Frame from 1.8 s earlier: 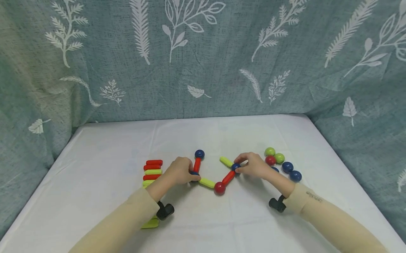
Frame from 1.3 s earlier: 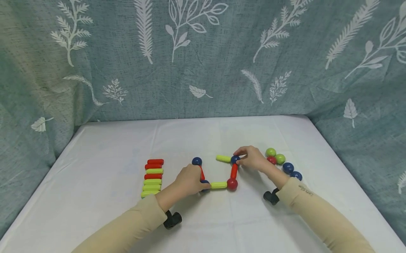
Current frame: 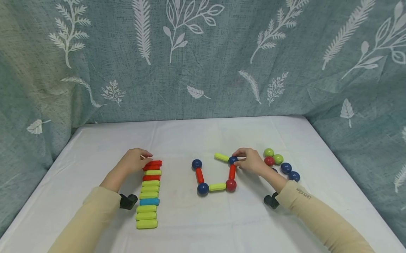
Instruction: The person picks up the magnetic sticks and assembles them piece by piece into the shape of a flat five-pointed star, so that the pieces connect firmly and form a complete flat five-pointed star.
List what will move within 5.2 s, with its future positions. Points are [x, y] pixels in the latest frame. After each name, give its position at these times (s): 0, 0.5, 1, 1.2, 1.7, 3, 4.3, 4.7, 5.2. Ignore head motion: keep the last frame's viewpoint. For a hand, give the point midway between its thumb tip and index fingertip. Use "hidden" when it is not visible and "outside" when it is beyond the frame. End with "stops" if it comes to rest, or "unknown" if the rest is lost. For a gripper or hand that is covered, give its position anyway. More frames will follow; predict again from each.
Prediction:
red magnetic stick: [154, 163] [155, 163] [177, 149] [195, 152] [205, 157] stops
green magnetic ball: [268, 153] [268, 153] [268, 153] [268, 153] [268, 153] hidden [260, 148] [228, 147] [213, 149]
left hand: [146, 157] [145, 162] [167, 149] [183, 151] [193, 157] [194, 160] stops
right hand: [225, 159] [225, 159] [225, 159] [225, 159] [225, 158] [240, 146] [247, 145] [218, 144] [204, 147]

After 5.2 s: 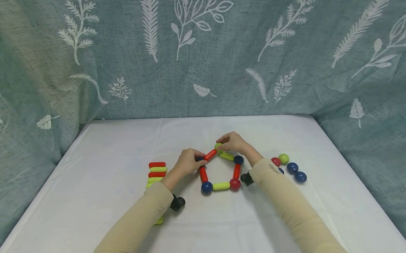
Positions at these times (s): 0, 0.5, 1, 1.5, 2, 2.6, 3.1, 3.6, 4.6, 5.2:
red magnetic stick: [211, 155] [211, 154] [210, 156] [209, 156] [208, 155] [209, 154] [215, 156] [220, 156] stops
green magnetic ball: [219, 147] [219, 147] [218, 149] [218, 149] [218, 149] [220, 149] [226, 152] [233, 156] stops
left hand: [199, 158] [198, 158] [198, 159] [198, 159] [197, 156] [197, 154] [194, 170] [193, 174] [190, 174] [151, 162]
right hand: [209, 145] [219, 154] [222, 154] [224, 155] [227, 157] [227, 159] [232, 166] [234, 174] stops

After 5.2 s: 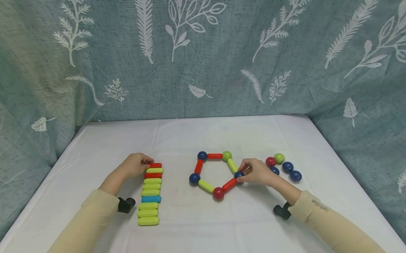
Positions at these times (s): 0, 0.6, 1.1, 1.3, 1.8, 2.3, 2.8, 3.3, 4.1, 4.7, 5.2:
red magnetic stick: [215, 156] [215, 156] [215, 156] [215, 156] [215, 156] [210, 157] [203, 161] [201, 163] stops
green magnetic ball: [227, 156] [227, 156] [227, 156] [227, 156] [227, 156] [222, 154] [210, 152] [206, 153] stops
red magnetic stick: [155, 165] [175, 144] [209, 143] [210, 145] [209, 146] [203, 149] [190, 156] hidden hidden [188, 165] [188, 165]
left hand: [146, 163] [165, 145] [198, 145] [199, 147] [199, 147] [194, 157] [189, 170] [190, 174] [189, 174] [148, 163] [146, 167]
right hand: [229, 174] [229, 174] [229, 174] [229, 174] [229, 174] [229, 169] [225, 155] [222, 151] [229, 171] stops

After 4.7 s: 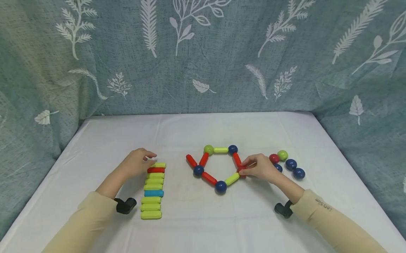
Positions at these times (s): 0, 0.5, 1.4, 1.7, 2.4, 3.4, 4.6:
green magnetic ball: [209, 150] [209, 150] [209, 150] [209, 150] [209, 150] [209, 150] [222, 155]
red magnetic stick: [191, 161] [191, 161] [191, 161] [191, 161] [191, 161] hidden [202, 152]
yellow-green magnetic stick: [159, 165] [159, 165] [196, 150] [197, 150] [198, 151] [197, 151] [213, 148]
left hand: [151, 159] [149, 162] [184, 148] [185, 149] [188, 150] [193, 169] [193, 162]
right hand: [231, 168] [232, 168] [232, 169] [232, 169] [232, 169] [229, 156] [233, 167]

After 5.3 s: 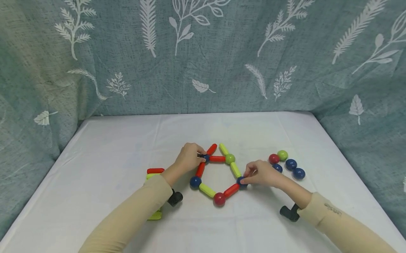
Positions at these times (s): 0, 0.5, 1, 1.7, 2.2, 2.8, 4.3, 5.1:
red magnetic stick: [218, 160] [217, 160] [217, 160] [217, 160] [217, 160] [217, 160] [217, 160] [207, 164]
green magnetic ball: [230, 159] [230, 160] [230, 160] [230, 160] [230, 160] [230, 160] [230, 160] [215, 156]
red magnetic stick: [212, 149] [212, 149] [212, 149] [212, 149] [212, 149] [212, 149] [212, 149] [195, 159]
yellow-green magnetic stick: [224, 150] [224, 150] [224, 150] [224, 150] [224, 150] [224, 150] [224, 150] [203, 154]
green magnetic ball: [282, 155] [282, 155] [282, 155] [278, 144] [236, 140] [217, 139] [217, 141] [191, 152]
left hand: [198, 156] [198, 157] [198, 158] [197, 158] [197, 158] [197, 158] [198, 158] [192, 173]
right hand: [235, 179] [254, 152] [269, 147] [264, 141] [225, 137] [208, 138] [231, 178] [230, 159]

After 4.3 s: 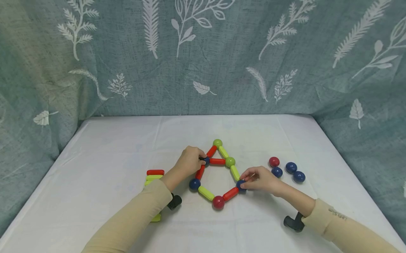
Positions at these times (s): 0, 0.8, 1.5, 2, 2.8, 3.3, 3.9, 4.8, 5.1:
red magnetic stick: [218, 162] [208, 166] stops
green magnetic ball: [230, 162] [215, 158] [209, 156] stops
red magnetic stick: [212, 151] [195, 161] hidden hidden [191, 168] stops
yellow-green magnetic stick: [223, 153] [203, 156] [197, 157] stops
green magnetic ball: [218, 143] [191, 153] [185, 159] stops
red magnetic stick: [155, 172] [155, 172] [155, 172] [155, 172] [155, 172] [155, 170] [205, 142] [216, 146] [216, 147]
left hand: [198, 160] [192, 175] [193, 178] [192, 179] [154, 167] [147, 167] [193, 145] [205, 148] [198, 148]
right hand: [231, 180] [231, 161] [226, 153] stops

